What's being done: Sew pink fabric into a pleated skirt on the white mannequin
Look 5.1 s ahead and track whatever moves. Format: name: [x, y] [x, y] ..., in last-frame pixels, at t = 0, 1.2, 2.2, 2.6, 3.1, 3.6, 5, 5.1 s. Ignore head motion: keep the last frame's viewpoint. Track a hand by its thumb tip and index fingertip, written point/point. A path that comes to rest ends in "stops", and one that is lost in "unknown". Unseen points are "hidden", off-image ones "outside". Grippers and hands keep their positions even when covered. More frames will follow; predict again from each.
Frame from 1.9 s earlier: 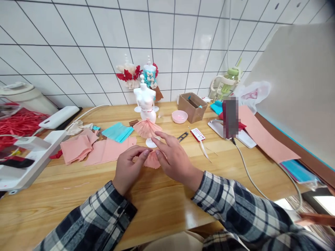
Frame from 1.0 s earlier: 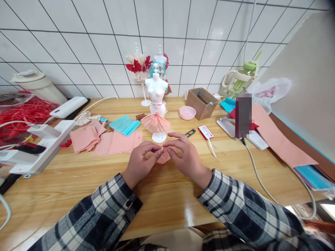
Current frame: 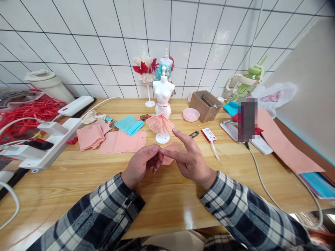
left hand: [158, 147]/[161, 160] [155, 143]/[158, 149] [162, 149]/[163, 149] [163, 149]/[165, 147] [165, 153]/[166, 152] [167, 152]/[165, 156] [157, 143]/[158, 148] [157, 143]/[158, 148]
right hand: [179, 155]/[162, 151] [172, 152]/[167, 141] [170, 151]/[164, 143] [170, 155]/[161, 145] [171, 151]/[166, 149] [170, 150]/[167, 150] [174, 158]/[160, 144] [174, 158]/[160, 143]

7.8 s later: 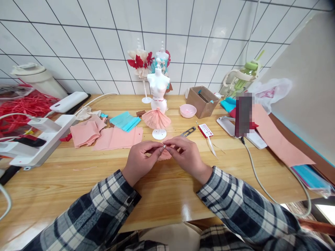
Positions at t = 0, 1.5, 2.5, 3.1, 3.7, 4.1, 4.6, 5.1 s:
pleated pink fabric piece: [165, 153] [166, 146] [166, 146] [165, 148] [166, 149] [166, 146] [166, 145] [167, 144]
left hand: [163, 148]/[164, 148] [161, 153]/[161, 156] [166, 152]/[165, 154] [166, 154]/[167, 156] [161, 150]/[165, 152] [163, 150]/[166, 153] [164, 150]/[166, 149] [166, 152]/[167, 152]
right hand: [167, 148]/[163, 144] [165, 150]/[163, 150] [213, 104]/[211, 110] [210, 86]/[206, 85] [169, 145]/[163, 144] [167, 149]/[164, 147] [168, 150]/[165, 147] [170, 143]/[169, 146]

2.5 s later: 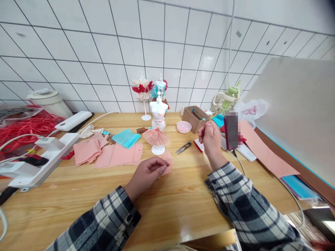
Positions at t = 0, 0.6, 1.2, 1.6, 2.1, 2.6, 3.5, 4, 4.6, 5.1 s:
pleated pink fabric piece: [166, 162] [165, 163] [166, 164] [166, 162] [166, 161] [167, 159] [166, 158] [160, 177] [160, 183] [159, 183]
left hand: [167, 167]/[165, 169] [166, 169]/[167, 171] [162, 165]/[165, 167] [163, 165]/[166, 168] [164, 165]/[166, 165] [166, 167]/[167, 167] [161, 161]/[166, 166] [160, 165]/[160, 171] [162, 167]/[164, 174] [159, 165]/[161, 174]
right hand: [205, 123]/[203, 128] [202, 107]/[198, 106] [169, 160]/[163, 159] [167, 164]/[165, 162] [168, 165]/[166, 162] [169, 158]/[169, 161] [175, 167]/[174, 145] [169, 175]/[161, 164] [169, 172]/[160, 165] [168, 172]/[159, 165]

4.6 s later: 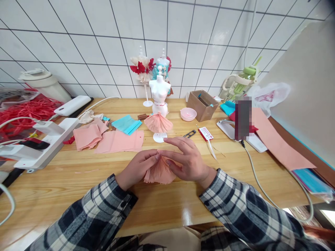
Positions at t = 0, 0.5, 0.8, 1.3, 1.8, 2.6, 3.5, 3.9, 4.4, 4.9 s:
pleated pink fabric piece: [160, 172] [158, 171] [157, 174] [162, 177] [159, 170] [161, 186] [161, 178] [165, 182] [152, 183] [159, 156]
left hand: [162, 155]/[165, 162] [159, 153]/[162, 162] [157, 153]/[157, 166] [159, 158]/[150, 168] [158, 153]/[163, 160] [161, 164]/[151, 172] [159, 157]/[155, 170] [165, 162]/[159, 172] [162, 162]/[161, 173] [163, 158]/[164, 155]
right hand: [169, 160]/[160, 153] [169, 160]/[159, 153] [168, 164]/[157, 156] [171, 159]/[161, 158] [168, 161]/[156, 153] [167, 163]/[160, 164] [169, 159]/[160, 154] [165, 160]/[159, 157] [166, 163]/[166, 162] [168, 153]/[170, 152]

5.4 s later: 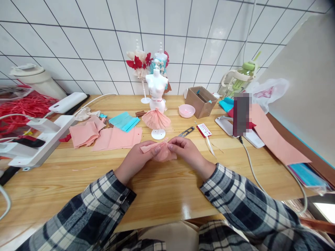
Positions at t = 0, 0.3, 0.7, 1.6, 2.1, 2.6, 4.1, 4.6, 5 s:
pleated pink fabric piece: [161, 152] [164, 155] [165, 152] [161, 148] [168, 123] [165, 122] [162, 120] [164, 121] [164, 124]
left hand: [162, 149]/[162, 148] [161, 149]/[161, 151] [161, 147]/[165, 149] [168, 157]/[171, 147] [163, 134]/[157, 126] [164, 131]/[162, 131] [166, 132]/[165, 137] [169, 135]/[166, 141] [167, 133]/[167, 137]
right hand: [166, 147]/[168, 148] [170, 145]/[170, 147] [172, 140]/[167, 144] [171, 143]/[169, 140] [180, 113]/[177, 110] [172, 115]/[170, 113] [169, 113]/[173, 112] [172, 111]/[175, 111] [174, 114]/[173, 111]

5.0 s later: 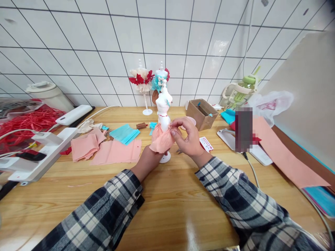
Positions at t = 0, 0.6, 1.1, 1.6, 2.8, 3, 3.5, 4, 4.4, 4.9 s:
pleated pink fabric piece: [163, 142] [160, 135] [159, 133] [160, 132] [165, 135] [164, 135] [160, 133] [166, 135] [161, 132] [159, 131]
white mannequin with pink skirt: [163, 116] [159, 112] [152, 110] [150, 110] [163, 111] [161, 111] [159, 111] [165, 112] [156, 110] [152, 110]
left hand: [167, 148]/[167, 152] [166, 145]/[166, 153] [164, 143]/[163, 153] [163, 144]/[162, 153] [161, 144]/[163, 147] [160, 144]/[163, 146] [157, 143]/[160, 146] [159, 144]/[160, 146] [158, 143]/[160, 145] [163, 145]/[165, 152]
right hand: [173, 131]/[172, 128] [170, 136]/[178, 129] [167, 137]/[169, 136] [170, 135]/[170, 138] [165, 141]/[167, 138] [168, 138]/[169, 139] [164, 142]/[166, 142] [165, 142]/[167, 141] [164, 147]/[169, 136] [178, 137]/[178, 132]

